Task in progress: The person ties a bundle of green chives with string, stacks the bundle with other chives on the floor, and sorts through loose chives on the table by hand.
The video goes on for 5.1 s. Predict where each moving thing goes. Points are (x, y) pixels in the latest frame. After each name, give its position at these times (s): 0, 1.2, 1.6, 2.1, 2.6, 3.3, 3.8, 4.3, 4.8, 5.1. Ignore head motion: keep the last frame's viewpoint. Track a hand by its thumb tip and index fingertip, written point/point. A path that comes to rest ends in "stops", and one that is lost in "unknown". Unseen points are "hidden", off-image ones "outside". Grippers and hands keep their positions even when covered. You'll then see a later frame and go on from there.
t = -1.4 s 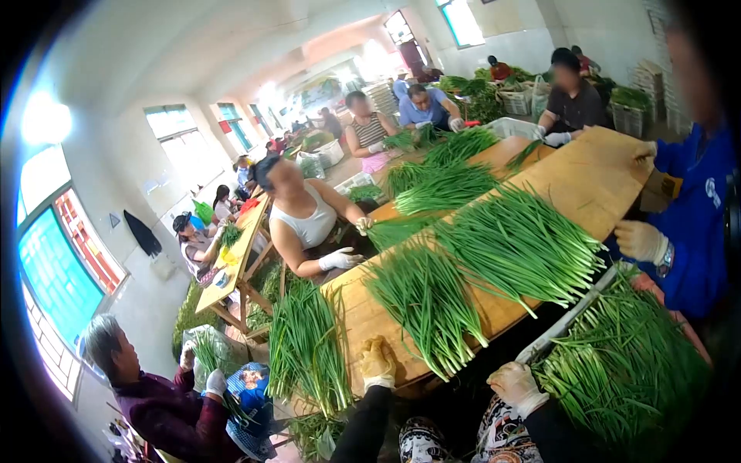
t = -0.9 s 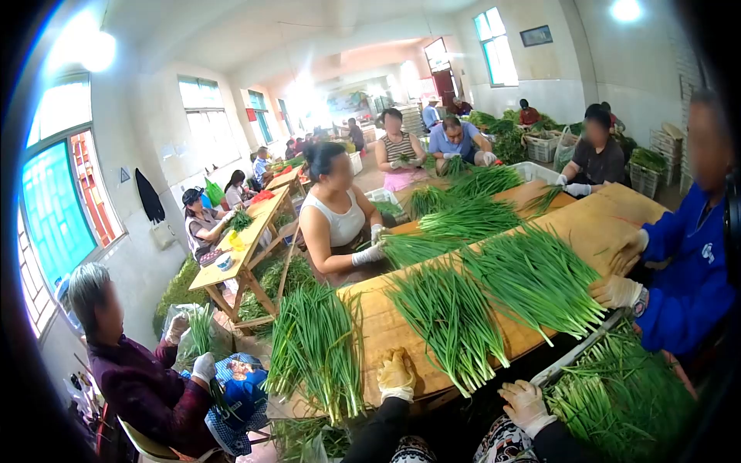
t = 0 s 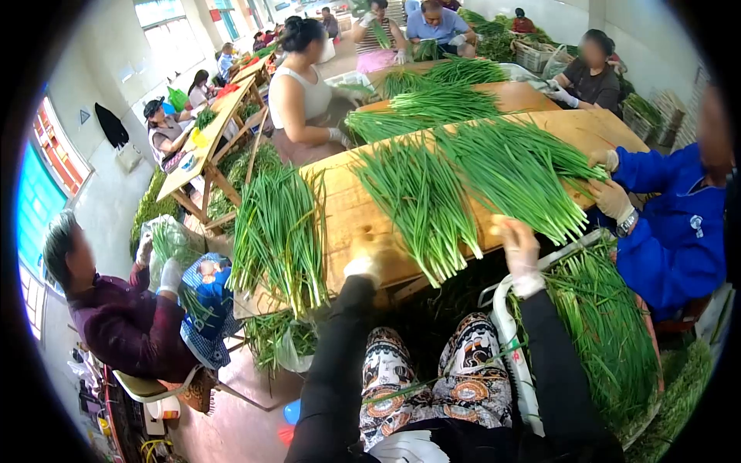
bunch of green chives: hidden (411, 250) (408, 252) (376, 268) (362, 252) (348, 221) (349, 223) (344, 220) (338, 227) (342, 237)
loose pile of green chives: (419, 206) (419, 206) (419, 206) (419, 206) (419, 206) (419, 206) (417, 194) (423, 150) (415, 188) (412, 207)
left hand: (379, 231)/(374, 232) (401, 283)/(400, 274) (389, 343)/(395, 330) (381, 277)/(398, 274) (361, 248)/(371, 252) (363, 253)/(341, 236) (363, 256)/(345, 239) (358, 249)/(339, 237) (353, 245)/(340, 237) (353, 244)/(332, 234)
right hand: (508, 234)/(504, 230) (414, 258)/(405, 264) (407, 264)/(402, 276) (409, 296)/(426, 305) (426, 295)/(437, 293) (434, 266)/(426, 239) (441, 249)/(442, 225) (468, 180)/(464, 159) (437, 256)/(440, 249) (417, 285)/(434, 274)

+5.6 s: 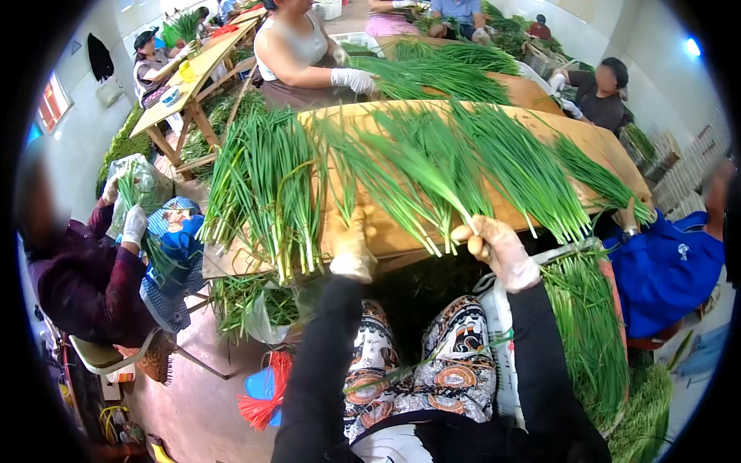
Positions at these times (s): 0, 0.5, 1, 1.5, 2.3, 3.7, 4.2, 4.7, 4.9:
bunch of green chives: (345, 191) (363, 226) (364, 214) (336, 203) (369, 212) (354, 211) (351, 205) (368, 226) (367, 226)
left hand: (357, 201)/(345, 193) (390, 248)/(399, 246) (403, 265)/(409, 260) (360, 234)/(368, 229) (398, 258)/(392, 251) (390, 267)/(394, 261) (389, 260)/(397, 253) (409, 281)/(404, 275) (407, 288)/(401, 282)
right hand: (466, 223)/(455, 239) (421, 293)/(435, 295) (408, 283)/(414, 282) (440, 304)/(454, 290) (417, 281)/(412, 293) (427, 271)/(444, 275) (459, 247)/(457, 256) (427, 279)/(429, 271) (401, 280)/(404, 277)

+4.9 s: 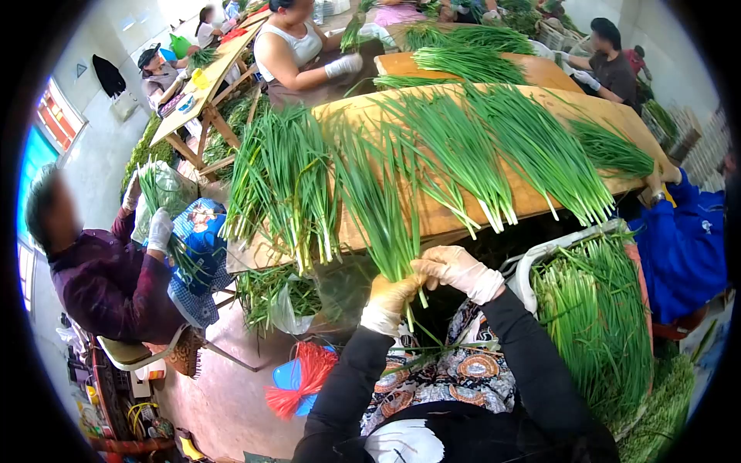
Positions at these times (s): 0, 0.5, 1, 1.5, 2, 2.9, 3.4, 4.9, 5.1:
bunch of green chives: (382, 214) (376, 217) (367, 221) (384, 202) (348, 175) (383, 199) (400, 199) (408, 200) (393, 194)
left hand: (424, 275)/(419, 269) (412, 276)/(408, 271) (399, 269)/(406, 265) (426, 269)/(428, 258) (406, 220)/(404, 208) (424, 256)/(432, 250) (439, 254)/(443, 245) (446, 256)/(451, 246) (441, 246)/(438, 236)
right hand: (417, 266)/(422, 263) (470, 190)/(469, 194) (446, 302)/(453, 297) (422, 292)/(421, 317) (466, 332)/(468, 336) (467, 229)/(483, 225) (447, 280)/(441, 292) (452, 274)/(455, 292) (459, 288)/(455, 296)

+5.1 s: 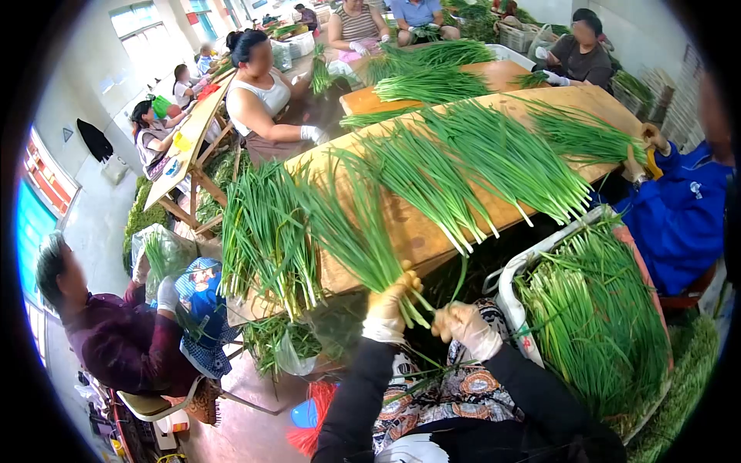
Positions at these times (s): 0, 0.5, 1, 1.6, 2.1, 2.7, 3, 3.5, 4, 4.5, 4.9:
bunch of green chives: (361, 237) (355, 244) (352, 244) (379, 229) (382, 240) (373, 238) (382, 239) (385, 238) (387, 236) (393, 233) (370, 207)
small handful of green chives: hidden hidden hidden (424, 192) (419, 218) (420, 209) (425, 225) (426, 229) (420, 225) hidden hidden
left hand: (412, 278)/(411, 269) (384, 284)/(392, 273) (397, 298)/(403, 285) (415, 273)/(428, 264) (423, 290)/(424, 277) (418, 279)/(415, 270) (425, 285)/(427, 279) (430, 285)/(431, 277) (430, 278)/(428, 276) (429, 285)/(433, 278) (401, 269)/(408, 251)
right hand: (438, 314)/(437, 322) (410, 184)/(411, 187) (426, 162)/(418, 163) (457, 245)/(474, 235) (456, 279)/(450, 296) (452, 270)/(445, 285) (458, 283)/(443, 309) (462, 283)/(452, 299) (464, 280)/(471, 282) (442, 292)/(446, 296) (451, 311)/(462, 310)

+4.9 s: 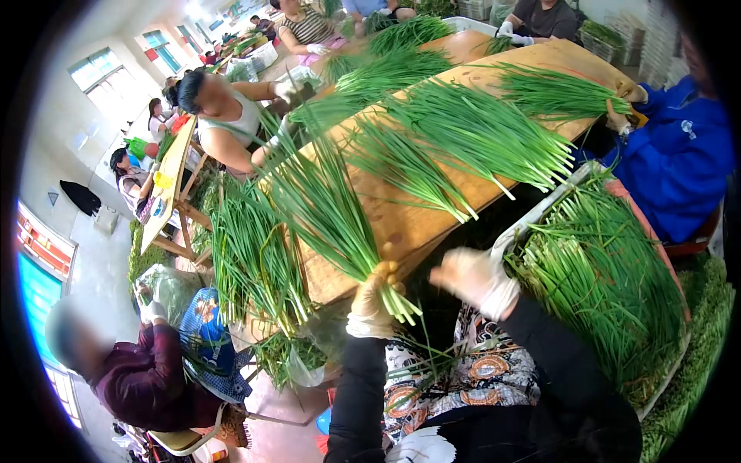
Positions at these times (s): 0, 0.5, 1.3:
bunch of green chives: (333, 214) (338, 234) (333, 234)
small handful of green chives: hidden (398, 181) (382, 216)
left hand: (375, 271)/(382, 251) (380, 274)/(388, 260) (385, 273)/(389, 264)
right hand: (439, 304)/(452, 300) (445, 208)/(445, 229) (423, 303)/(441, 308)

